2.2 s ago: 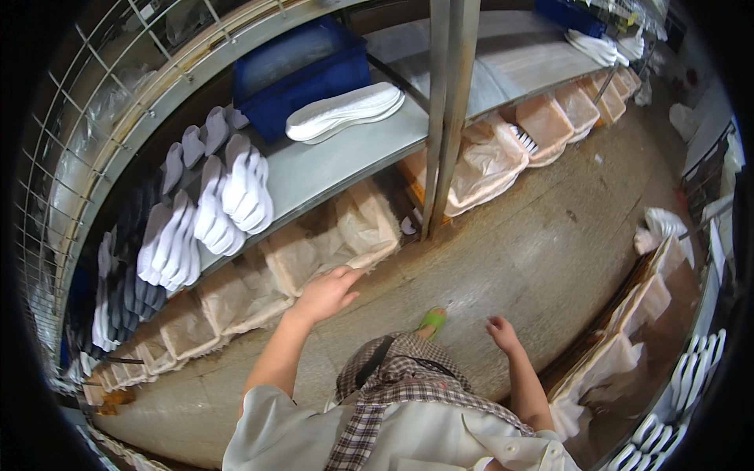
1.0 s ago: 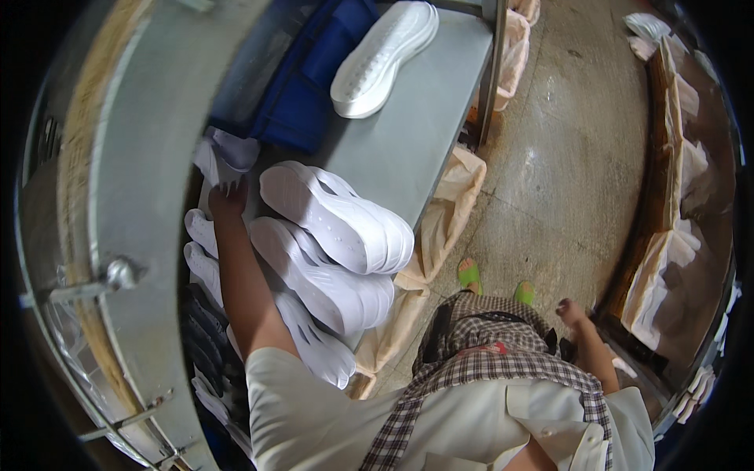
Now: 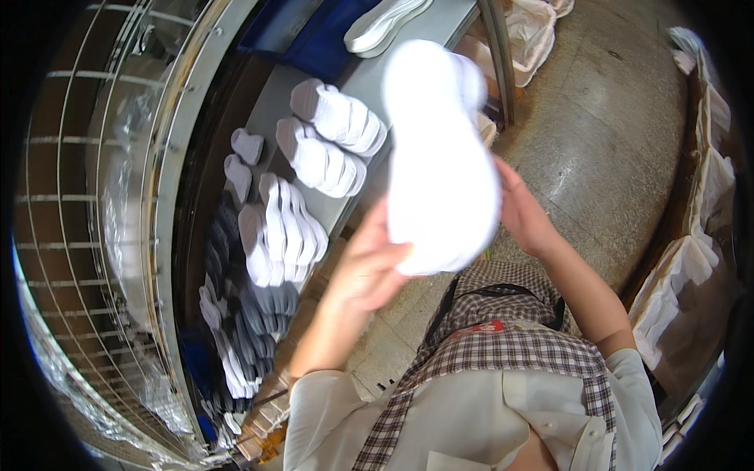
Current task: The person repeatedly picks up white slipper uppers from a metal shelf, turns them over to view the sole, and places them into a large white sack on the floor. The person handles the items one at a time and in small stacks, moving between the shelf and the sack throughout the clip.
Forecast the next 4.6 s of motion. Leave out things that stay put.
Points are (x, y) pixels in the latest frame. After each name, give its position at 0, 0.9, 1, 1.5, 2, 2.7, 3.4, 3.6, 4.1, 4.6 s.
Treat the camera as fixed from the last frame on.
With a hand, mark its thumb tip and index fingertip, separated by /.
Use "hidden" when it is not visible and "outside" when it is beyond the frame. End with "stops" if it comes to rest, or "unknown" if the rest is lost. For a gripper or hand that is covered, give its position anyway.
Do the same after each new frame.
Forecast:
white shoe sole: (469, 130) (485, 205) (486, 205) (494, 194) (514, 151) (500, 232) (472, 208) (464, 216) (407, 231) (360, 238)
white shoe sole: (434, 165) (448, 207) (451, 208) (458, 211) (470, 218) (446, 238) (436, 225) (428, 225) (445, 206) (462, 186)
left hand: (414, 247)/(410, 189) (437, 195)/(468, 179) (436, 196)/(466, 178) (463, 225)/(465, 179) (474, 242)/(456, 191) (457, 211)/(458, 179) (458, 241)/(418, 175) (443, 231)/(437, 184) (395, 226)/(457, 207) (351, 232)/(366, 198)
right hand: (518, 190)/(489, 162) (508, 213)/(479, 180) (506, 213)/(477, 180) (519, 247)/(497, 197) (507, 269)/(503, 210) (511, 254)/(503, 219) (512, 276)/(487, 253) (509, 284)/(484, 263) (481, 301)/(449, 275) (500, 257)/(473, 182)

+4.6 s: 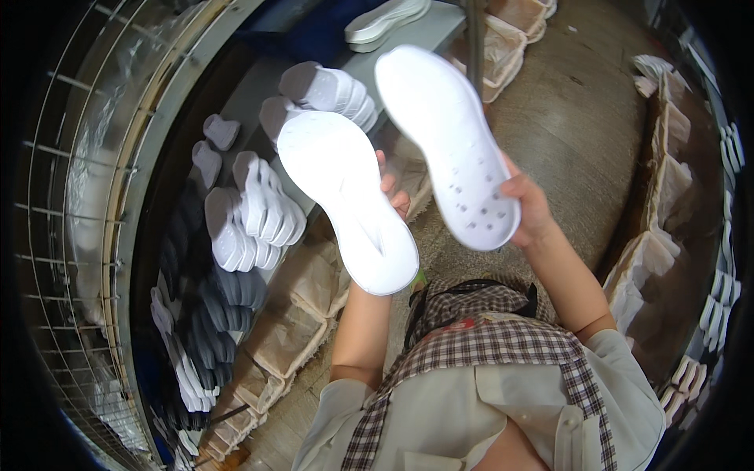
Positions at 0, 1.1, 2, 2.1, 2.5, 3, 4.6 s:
white shoe sole: (349, 200) (291, 130) (503, 173) (537, 175) (576, 138) (472, 50) hidden
white shoe sole: (451, 147) (312, 85) (549, 155) (577, 170) (621, 180) (598, 146) (553, 92)
stack of white shoe soles: (278, 118) (315, 143) (500, 140) (541, 150) (585, 114) (478, 36) (487, 71)
stack of white shoe soles: (332, 94) (336, 99) (551, 138) (581, 155) (614, 164) (612, 149) (551, 86)
left hand: (347, 185)/(362, 155) (282, 137)/(300, 134) (498, 160)/(454, 141) (535, 159)/(498, 136) (579, 117)/(566, 113) (473, 41)/(453, 37) (538, 73)/(537, 92)
right hand: (496, 190)/(463, 141) (294, 69)/(308, 83) (568, 155)/(542, 141) (601, 168)/(564, 163) (639, 181)/(617, 170) (631, 159)/(614, 166) (555, 85)/(537, 88)

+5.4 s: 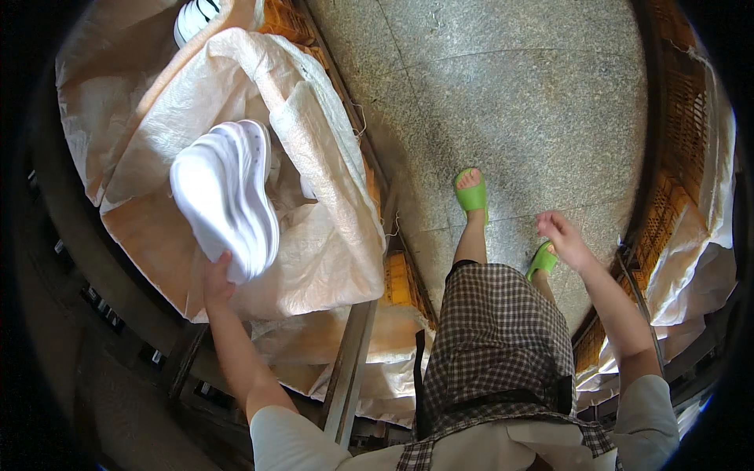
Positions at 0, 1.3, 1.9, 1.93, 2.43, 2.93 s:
stack of white shoe soles: (227, 200) (282, 202) hidden hidden hidden hidden
left hand: (226, 249)/(223, 237) (352, 212)/(311, 208) (304, 440)/(285, 443) (297, 445)/(279, 448) (255, 402)/(245, 403) (243, 370)/(243, 365)
right hand: (541, 223)/(538, 219) (530, 288)/(532, 276) (598, 254)/(602, 247) (601, 248)/(604, 243) (532, 270)/(536, 260) (467, 371)/(471, 358)

